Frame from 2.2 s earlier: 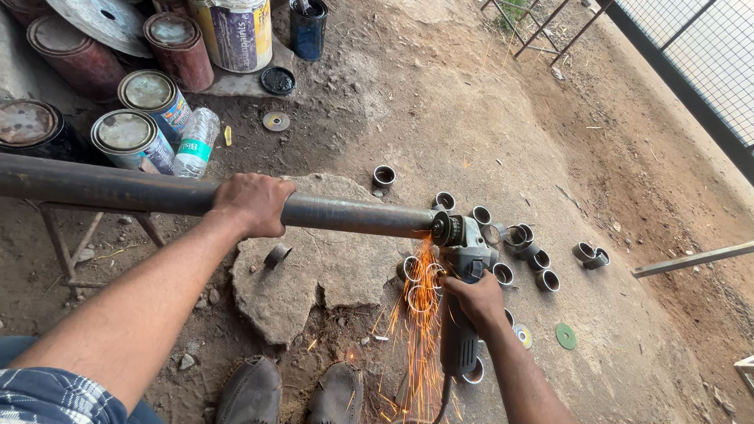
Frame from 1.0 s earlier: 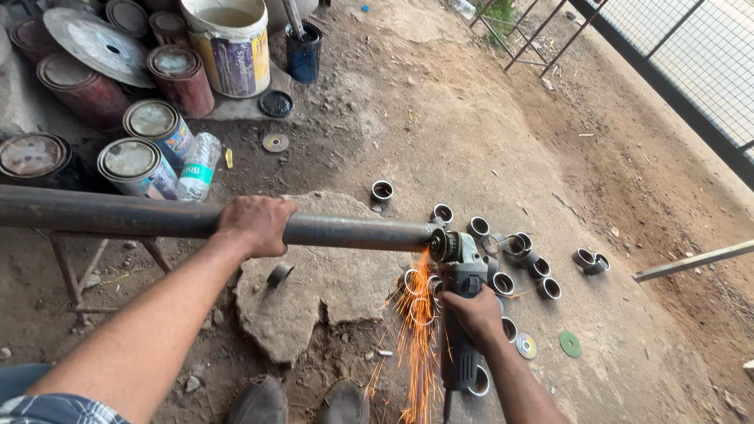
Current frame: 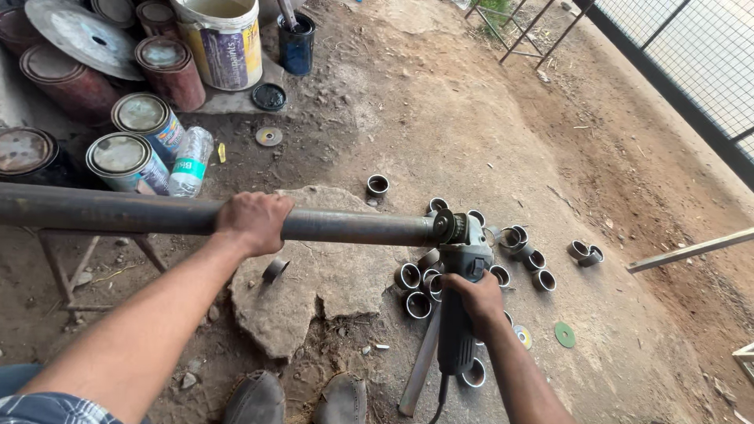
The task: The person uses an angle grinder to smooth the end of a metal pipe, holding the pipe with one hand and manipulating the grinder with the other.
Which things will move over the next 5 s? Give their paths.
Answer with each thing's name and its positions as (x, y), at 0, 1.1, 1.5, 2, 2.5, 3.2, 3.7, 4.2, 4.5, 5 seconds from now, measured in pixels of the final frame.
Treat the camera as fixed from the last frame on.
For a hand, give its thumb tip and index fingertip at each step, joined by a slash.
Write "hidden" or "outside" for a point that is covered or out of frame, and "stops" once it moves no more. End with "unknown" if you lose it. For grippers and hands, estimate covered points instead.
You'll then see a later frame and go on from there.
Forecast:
left hand: (268, 224)/(279, 217) (275, 212)/(283, 201) (271, 216)/(282, 204) (270, 230)/(278, 211) (270, 228)/(279, 211) (273, 241)/(284, 216) (277, 238)/(286, 213) (283, 235)/(288, 203) stops

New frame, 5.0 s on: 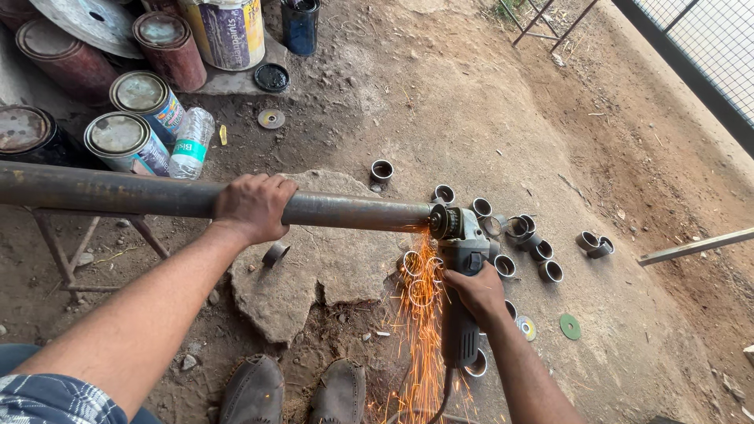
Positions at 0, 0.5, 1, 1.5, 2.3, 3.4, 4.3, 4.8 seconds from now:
left hand: (284, 224)/(287, 190) (285, 222)/(287, 191) (284, 222)/(290, 189) (287, 224)/(289, 190) (281, 229)/(284, 203) stops

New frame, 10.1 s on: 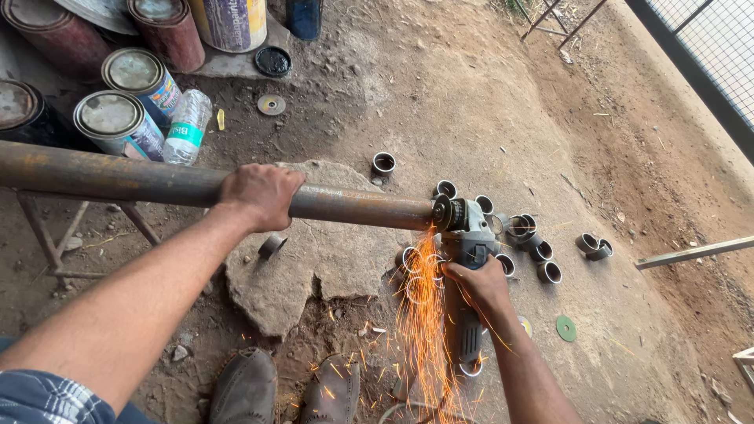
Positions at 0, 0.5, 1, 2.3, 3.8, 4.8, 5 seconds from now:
left hand: (275, 207)/(287, 192) (274, 212)/(288, 199) (276, 215)/(290, 194) (279, 225)/(287, 197) (285, 203)/(296, 195) (281, 208)/(288, 198) (281, 212)/(288, 197)

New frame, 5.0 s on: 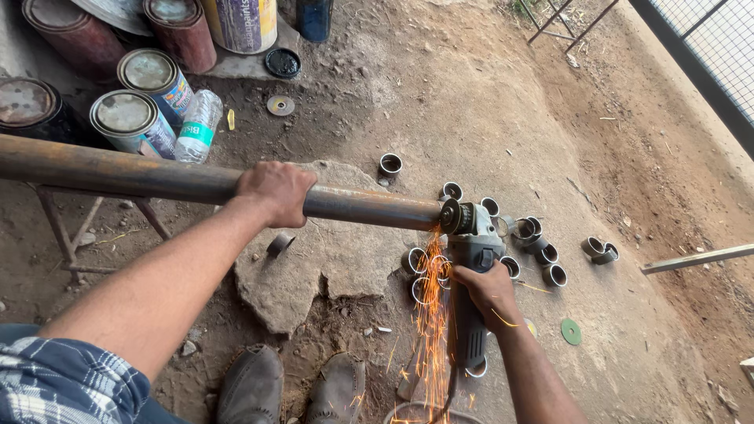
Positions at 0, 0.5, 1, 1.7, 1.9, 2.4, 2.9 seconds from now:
left hand: (290, 207)/(297, 192) (291, 209)/(300, 191) (292, 208)/(300, 191) (298, 221)/(307, 187) (297, 215)/(303, 194) (302, 198)/(307, 185) (295, 198)/(300, 188)

